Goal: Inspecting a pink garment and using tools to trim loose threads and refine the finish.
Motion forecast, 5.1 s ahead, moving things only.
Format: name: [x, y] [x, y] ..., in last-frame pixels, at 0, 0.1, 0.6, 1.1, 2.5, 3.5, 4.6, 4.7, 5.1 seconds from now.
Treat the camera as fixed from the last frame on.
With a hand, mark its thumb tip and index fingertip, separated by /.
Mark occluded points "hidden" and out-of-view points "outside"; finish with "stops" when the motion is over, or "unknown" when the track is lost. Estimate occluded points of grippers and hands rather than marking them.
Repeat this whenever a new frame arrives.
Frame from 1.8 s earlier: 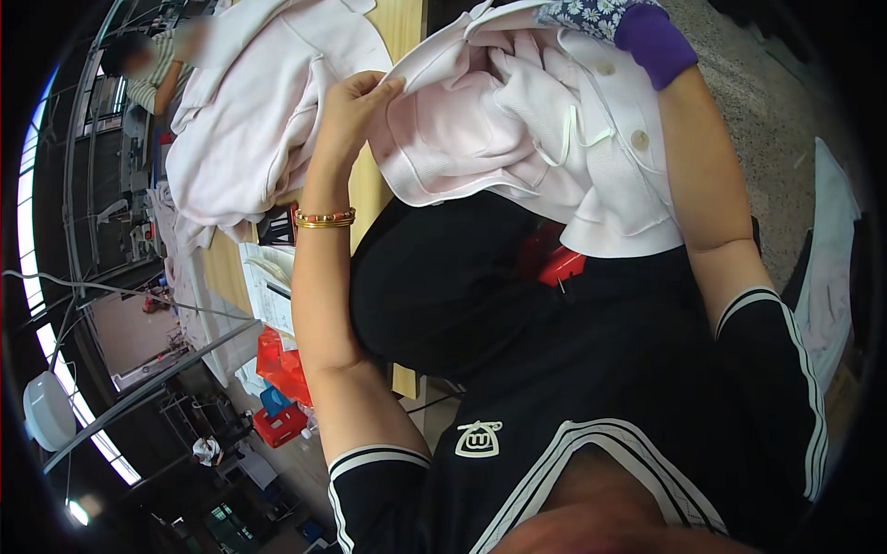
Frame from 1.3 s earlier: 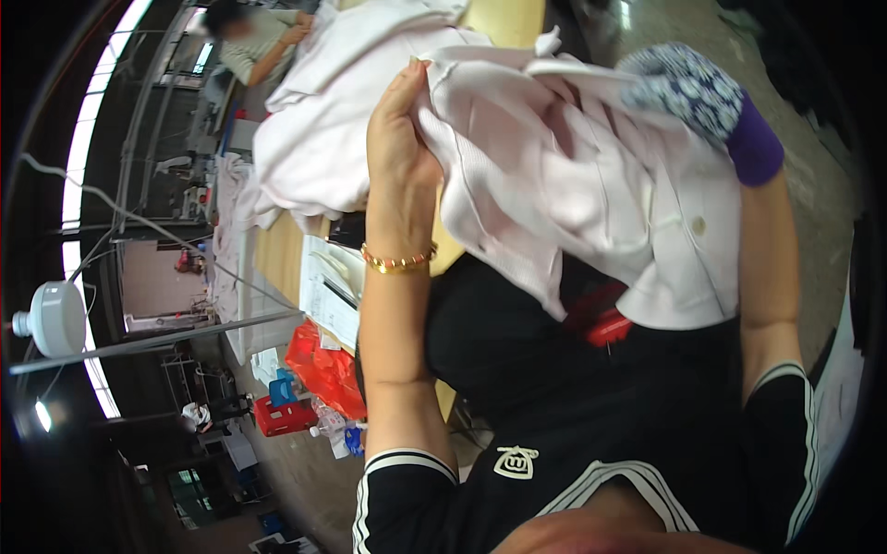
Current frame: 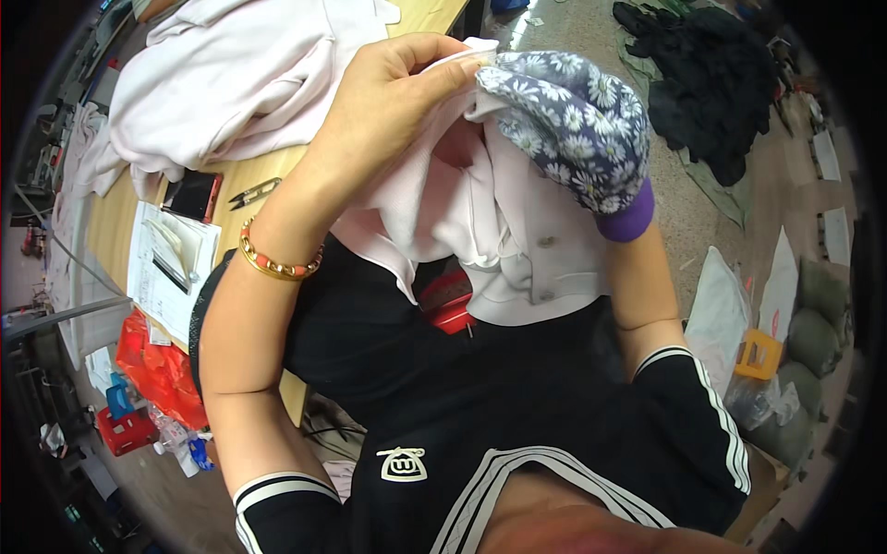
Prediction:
pale pink buttoned garment: [478, 194] [467, 199] [467, 207] [464, 204] [483, 203] [485, 218] stops
left hand: [476, 63]/[483, 68] [469, 63]/[474, 72] [497, 117]/[486, 80] [475, 99]/[463, 69] [462, 109]/[459, 106] [459, 129]/[452, 112] [455, 111]/[445, 100] [459, 106]/[449, 93] [459, 119]/[457, 93]
right hand: [507, 110]/[488, 76] [498, 110]/[491, 68] [497, 115]/[497, 83] [489, 102]/[486, 55] [476, 119]/[470, 105] [475, 136]/[468, 104] [463, 116]/[471, 103] [463, 112]/[471, 96] [477, 107]/[475, 72]

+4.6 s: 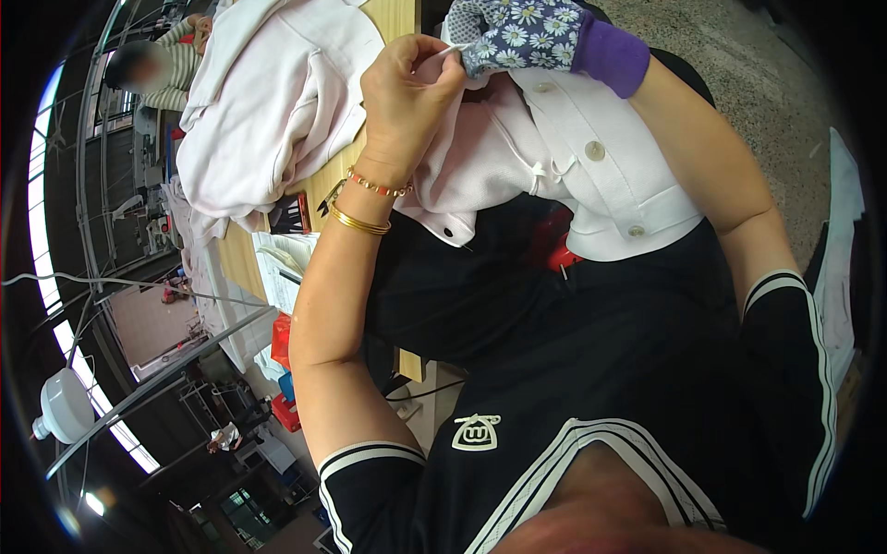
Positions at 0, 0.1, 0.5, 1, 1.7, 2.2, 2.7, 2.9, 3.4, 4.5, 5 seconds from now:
pale pink buttoned garment: [541, 152] [540, 152] [537, 149] [535, 139] [518, 147] [528, 143] [560, 148] [556, 145] [532, 153] [491, 148] [549, 133]
left hand: [456, 58]/[443, 52] [457, 50]/[442, 43] [463, 64]/[450, 38] [436, 92]/[438, 101] [415, 96]/[415, 104] [367, 57]/[384, 50] [394, 59]/[403, 49] [392, 58]/[407, 51] [395, 55]/[426, 43] [409, 56]/[406, 39] [475, 53]/[454, 32]
right hand: [466, 59]/[472, 40] [463, 56]/[467, 33] [467, 46]/[448, 12] [536, 8]/outside [513, 88]/[532, 42] [568, 84]/[572, 64] [649, 55]/[635, 31] [641, 50]/[635, 25] [611, 66]/[568, 41] [429, 62]/[416, 27] [527, 27]/outside

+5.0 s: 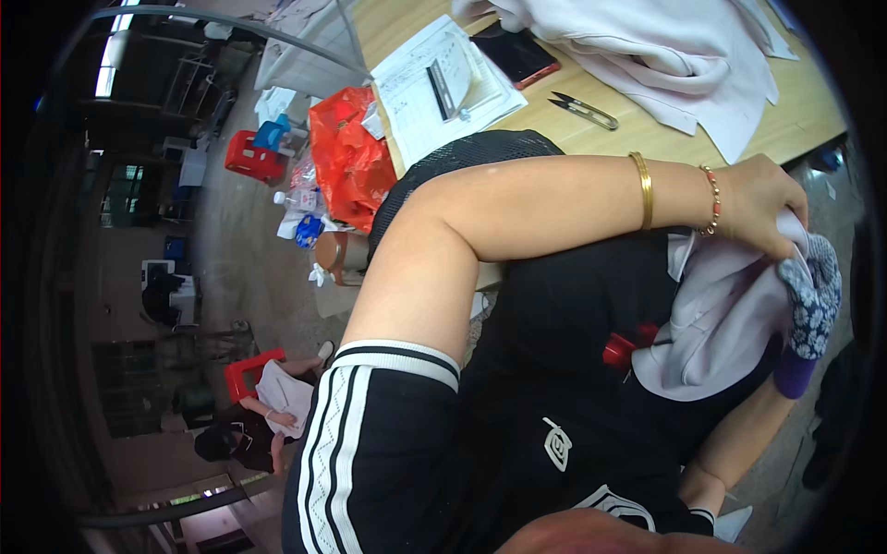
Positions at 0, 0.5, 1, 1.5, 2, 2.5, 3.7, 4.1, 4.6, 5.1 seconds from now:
pale pink buttoned garment: [723, 312] [714, 295] [723, 297] [716, 295] [714, 294] [710, 293] [735, 307] [731, 300] [726, 290] [726, 293]
left hand: [787, 262]/[792, 229] [771, 241]/[773, 210] [760, 223]/[769, 203] [757, 213]/[765, 193] [760, 212]/[760, 197] [757, 197]/[760, 187] [767, 219]/[780, 217] [771, 209]/[776, 198] [759, 207]/[766, 200] [755, 212]/[768, 212]
right hand: [788, 266]/[800, 233] [787, 255]/[786, 237] [771, 246]/[774, 231] [760, 229]/[767, 219] [756, 230]/[760, 220] [768, 229]/[768, 219] [775, 246]/[779, 238] [777, 245]/[784, 228] [778, 231]/[771, 218] [773, 241]/[770, 229]

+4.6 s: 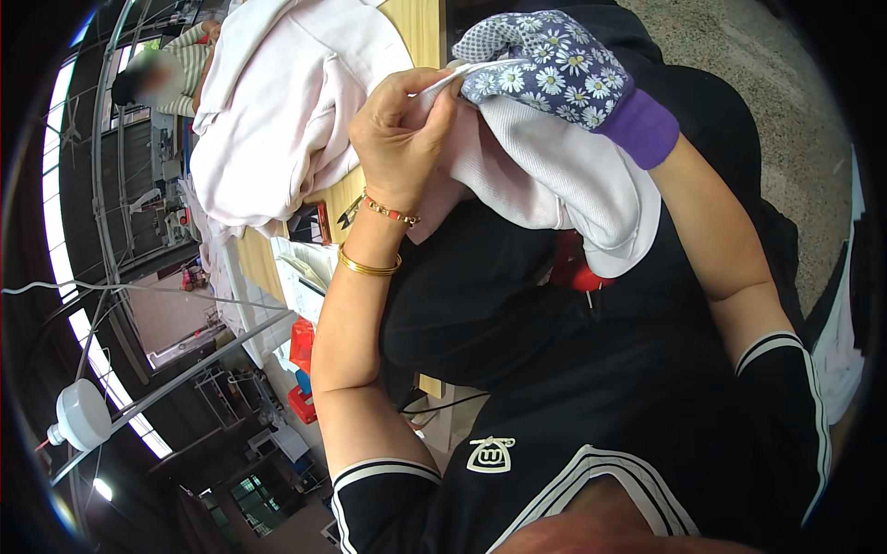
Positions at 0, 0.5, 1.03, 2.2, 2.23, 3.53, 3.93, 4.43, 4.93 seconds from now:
pale pink buttoned garment: [534, 166] [533, 169] [532, 168] [531, 139] [533, 140] [535, 206] [536, 200] [553, 190] [544, 186]
left hand: [452, 88]/[443, 77] [455, 97]/[450, 84] [456, 100]/[455, 84] [403, 126]/[402, 136] [401, 124]/[402, 135] [423, 56]/[454, 56] [470, 63]/[479, 50] [488, 68]/[501, 59] [492, 94]/[482, 76]
right hand: [472, 74]/[469, 70] [483, 86]/[479, 78] [487, 90]/[488, 80] [563, 45]/[560, 36] [566, 27]/[558, 18] [596, 125]/[514, 115] [538, 109]/[467, 97] [521, 101]/[495, 72] [502, 108]/[491, 74]

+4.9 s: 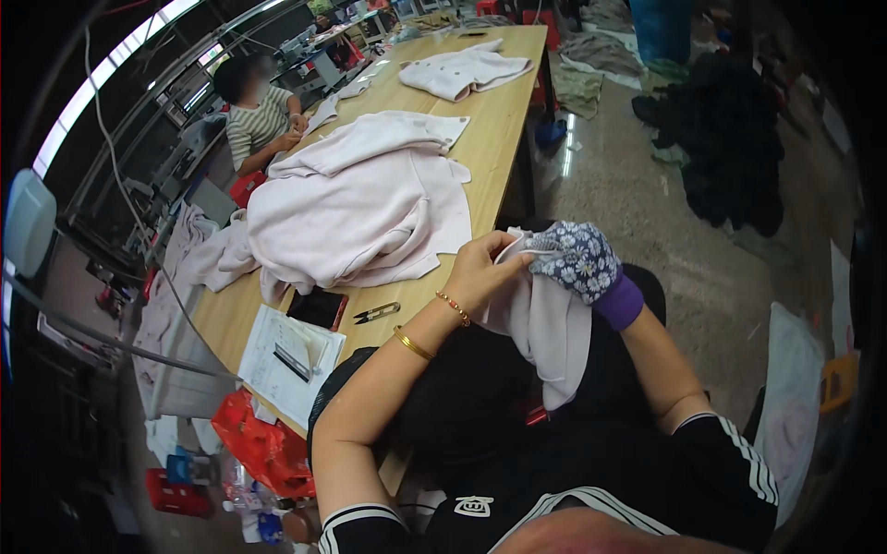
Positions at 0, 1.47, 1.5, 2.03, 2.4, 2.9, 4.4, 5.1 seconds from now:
pale pink buttoned garment: [541, 316] [546, 319] [547, 319] [547, 329] [545, 306] [545, 298] [540, 320] [537, 317]
left hand: [529, 259]/[522, 250] [518, 267]/[517, 256] [519, 267]/[517, 257] [524, 264]/[519, 251] [486, 260]/[484, 257] [469, 253]/[465, 258] [510, 244]/[511, 246] [514, 259]/[508, 246]
right hand: [536, 264]/[535, 247] [537, 269]/[526, 254] [536, 270]/[526, 254] [529, 267]/[525, 247] [574, 271]/[573, 249] [616, 257]/[609, 241] [528, 270]/[526, 252] [524, 264]/[521, 250]

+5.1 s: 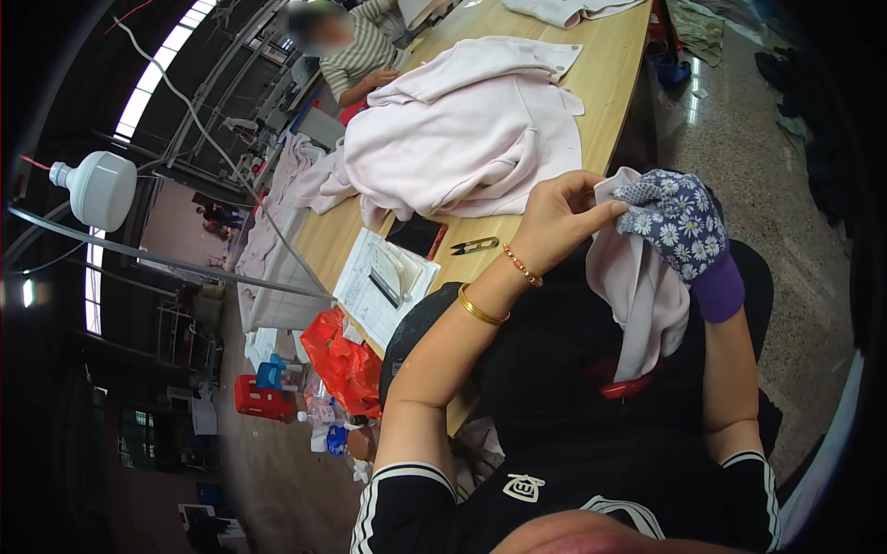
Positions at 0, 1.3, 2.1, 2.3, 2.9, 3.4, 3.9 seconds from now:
pale pink buttoned garment: [635, 284] [638, 295] [681, 271] [653, 291] [640, 306] [640, 299] [665, 263]
left hand: [619, 212]/[614, 195] [634, 220]/[631, 212] [644, 309]/[664, 305] [632, 402]/[646, 406] [633, 424]/[650, 422] [635, 420]/[652, 419] [560, 362]/[582, 357]
right hand: [628, 220]/[627, 203] [649, 223]/[644, 211] [717, 203]/[706, 179] [668, 196]/[675, 208] [616, 207]/[621, 208] [628, 210]/[639, 206] [720, 142]/[715, 126]

